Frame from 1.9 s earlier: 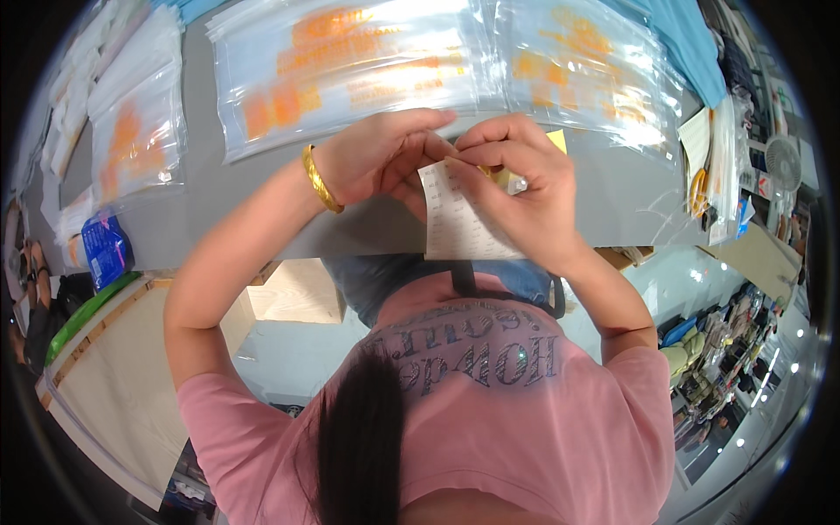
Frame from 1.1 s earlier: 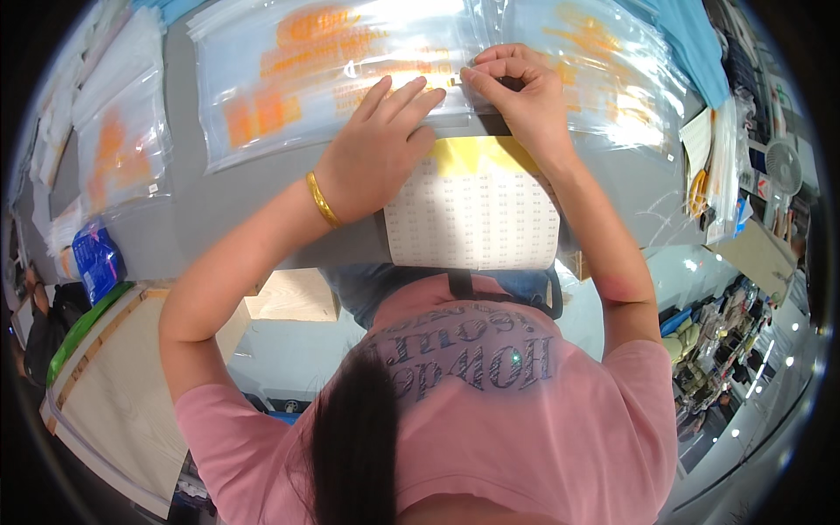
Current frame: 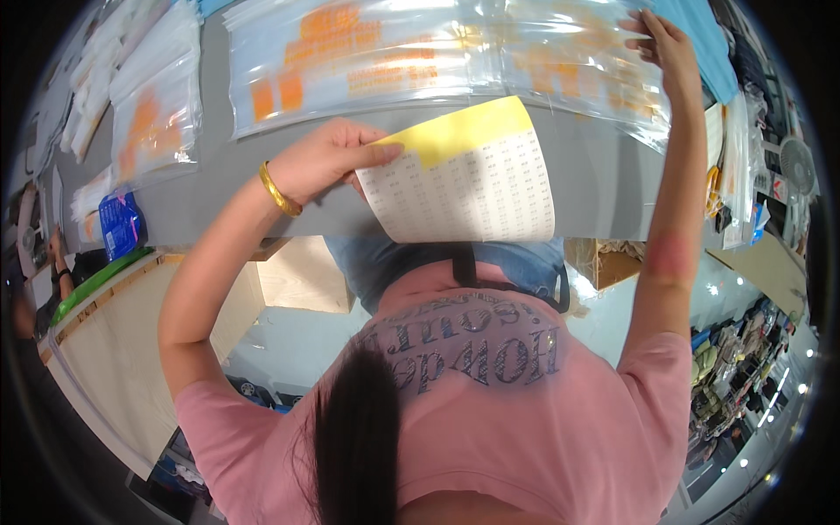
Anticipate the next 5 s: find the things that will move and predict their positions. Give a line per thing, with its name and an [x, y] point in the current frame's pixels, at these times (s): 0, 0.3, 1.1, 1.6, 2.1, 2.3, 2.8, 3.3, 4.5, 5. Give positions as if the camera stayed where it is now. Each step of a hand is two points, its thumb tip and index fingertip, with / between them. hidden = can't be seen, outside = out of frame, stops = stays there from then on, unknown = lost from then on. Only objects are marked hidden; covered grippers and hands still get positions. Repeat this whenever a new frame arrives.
white and yellow sticker sheet: [462, 175] [463, 183] [466, 184] [467, 174] [469, 179] [494, 172] [490, 167] [480, 175] [473, 193] [492, 189]
clear plastic bag with orange print: [357, 58] [357, 58] [357, 58] [348, 60] [560, 49] [562, 54] [594, 62] [594, 62] [594, 62] hidden
clear plastic bag with orange print: hidden hidden hidden hidden [353, 53] [353, 53] [353, 53] [353, 53] [361, 51] [600, 71]
left hand: [402, 153]/[409, 169] [417, 127]/[423, 150] [410, 144]/[405, 139] [420, 136]/[409, 130] [393, 162]/[407, 168] [413, 137]/[433, 149] [415, 131]/[435, 154] [412, 128]/[409, 121] [412, 158]/[425, 163] [430, 144]/[451, 149]
right hand: [628, 8]/[620, 9] [464, 147]/[461, 124] [456, 76]/[460, 77] [455, 44]/[477, 47] outside [634, 34]/[649, 25] [444, 155]/[444, 138] [474, 54]/[479, 57] outside [492, 126]/[487, 99]

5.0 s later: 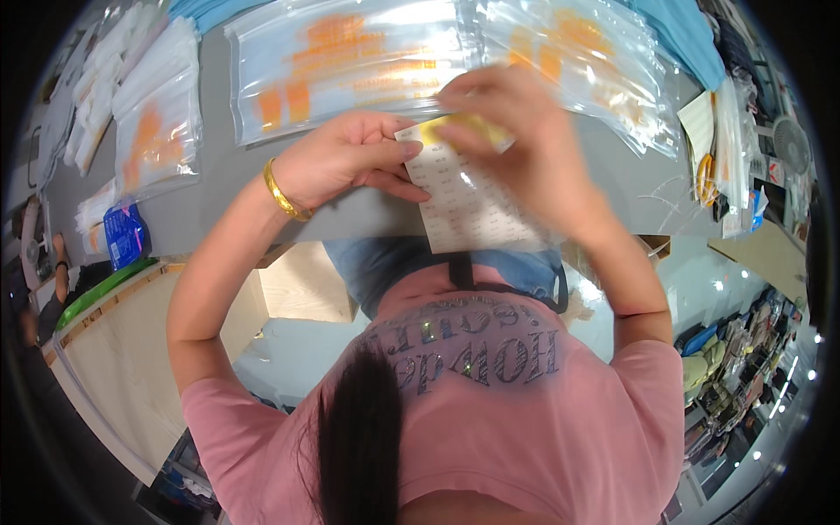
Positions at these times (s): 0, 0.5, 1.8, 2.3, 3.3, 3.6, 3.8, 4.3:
clear plastic bag with orange print: [354, 66] [354, 66] [354, 66] [354, 66] [349, 69] [357, 64] [551, 58] [569, 61]
small white sticker: hidden hidden [391, 183] [455, 76] hidden hidden hidden hidden
left hand: [416, 146]/[438, 151] [395, 158]/[430, 160] [420, 162]/[420, 173] [416, 154]/[407, 149] [410, 156]/[402, 157] [402, 155]/[411, 172] [393, 144]/[408, 161] [407, 129]/[416, 154]
right hand: [476, 126]/[469, 100] [430, 164]/[419, 145] [413, 177]/[414, 169] [461, 81]/[467, 82] [450, 55]/[467, 57] [486, 17]/[488, 2] [599, 3]/outside [432, 162]/[430, 150]

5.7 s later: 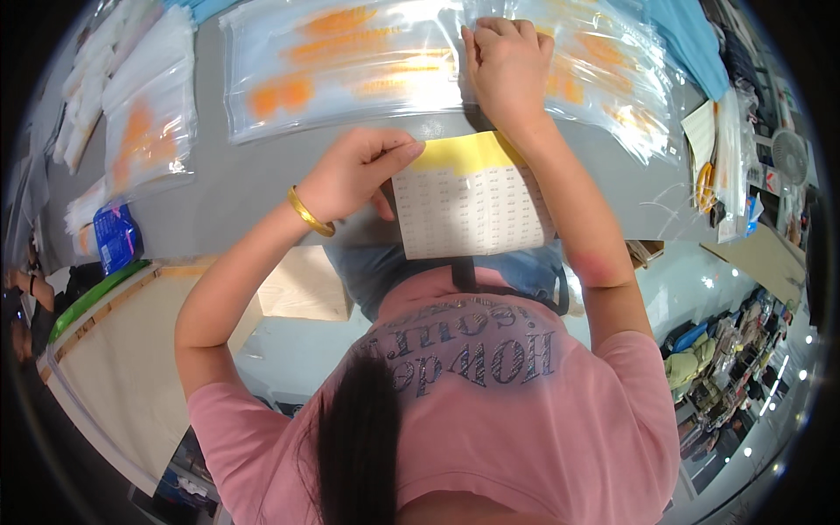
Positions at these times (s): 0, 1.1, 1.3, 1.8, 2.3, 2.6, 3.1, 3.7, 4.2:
white and yellow sticker sheet: [470, 194] [507, 177] [482, 188] [478, 189] [476, 186] [475, 196] [511, 177] [497, 176] [482, 182]
clear plastic bag with orange print: [349, 63] [593, 71] [593, 71] [593, 71] [593, 71] [593, 71] hidden hidden hidden
clear plastic bag with orange print: hidden [348, 63] [348, 63] [348, 63] [347, 64] [354, 54] [588, 75] stops
small white sticker: hidden hidden [498, 67] [440, 81] hidden hidden hidden hidden hidden
left hand: [417, 157]/[411, 172] [420, 145]/[428, 172] [413, 142]/[406, 140] [415, 142]/[413, 134] [417, 140]/[407, 146] [419, 148]/[420, 174] [419, 125]/[436, 153] [422, 133]/[435, 158] [414, 138]/[408, 132]
right hand: [467, 33]/[478, 33] [446, 160]/[445, 155] [493, 90]/[494, 84] [443, 88]/[456, 85] [453, 38]/[466, 43] [508, 6]/[503, 1] [460, 165]/[458, 146] [435, 170]/[433, 160] [467, 69]/[471, 70]

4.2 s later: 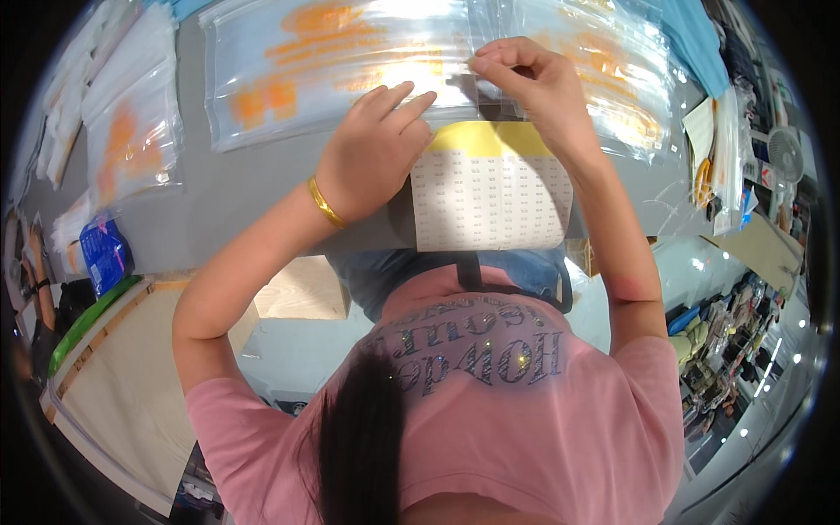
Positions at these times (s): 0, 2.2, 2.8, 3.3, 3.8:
left hand: [419, 139]/[412, 133] [445, 157]/[441, 164] [448, 143]/[451, 166] [447, 146]/[457, 161] [432, 156]/[421, 146]
right hand: [478, 67]/[480, 67] [468, 171]/[473, 154] [465, 176]/[474, 169] [462, 176]/[467, 161] [506, 157]/[507, 150]

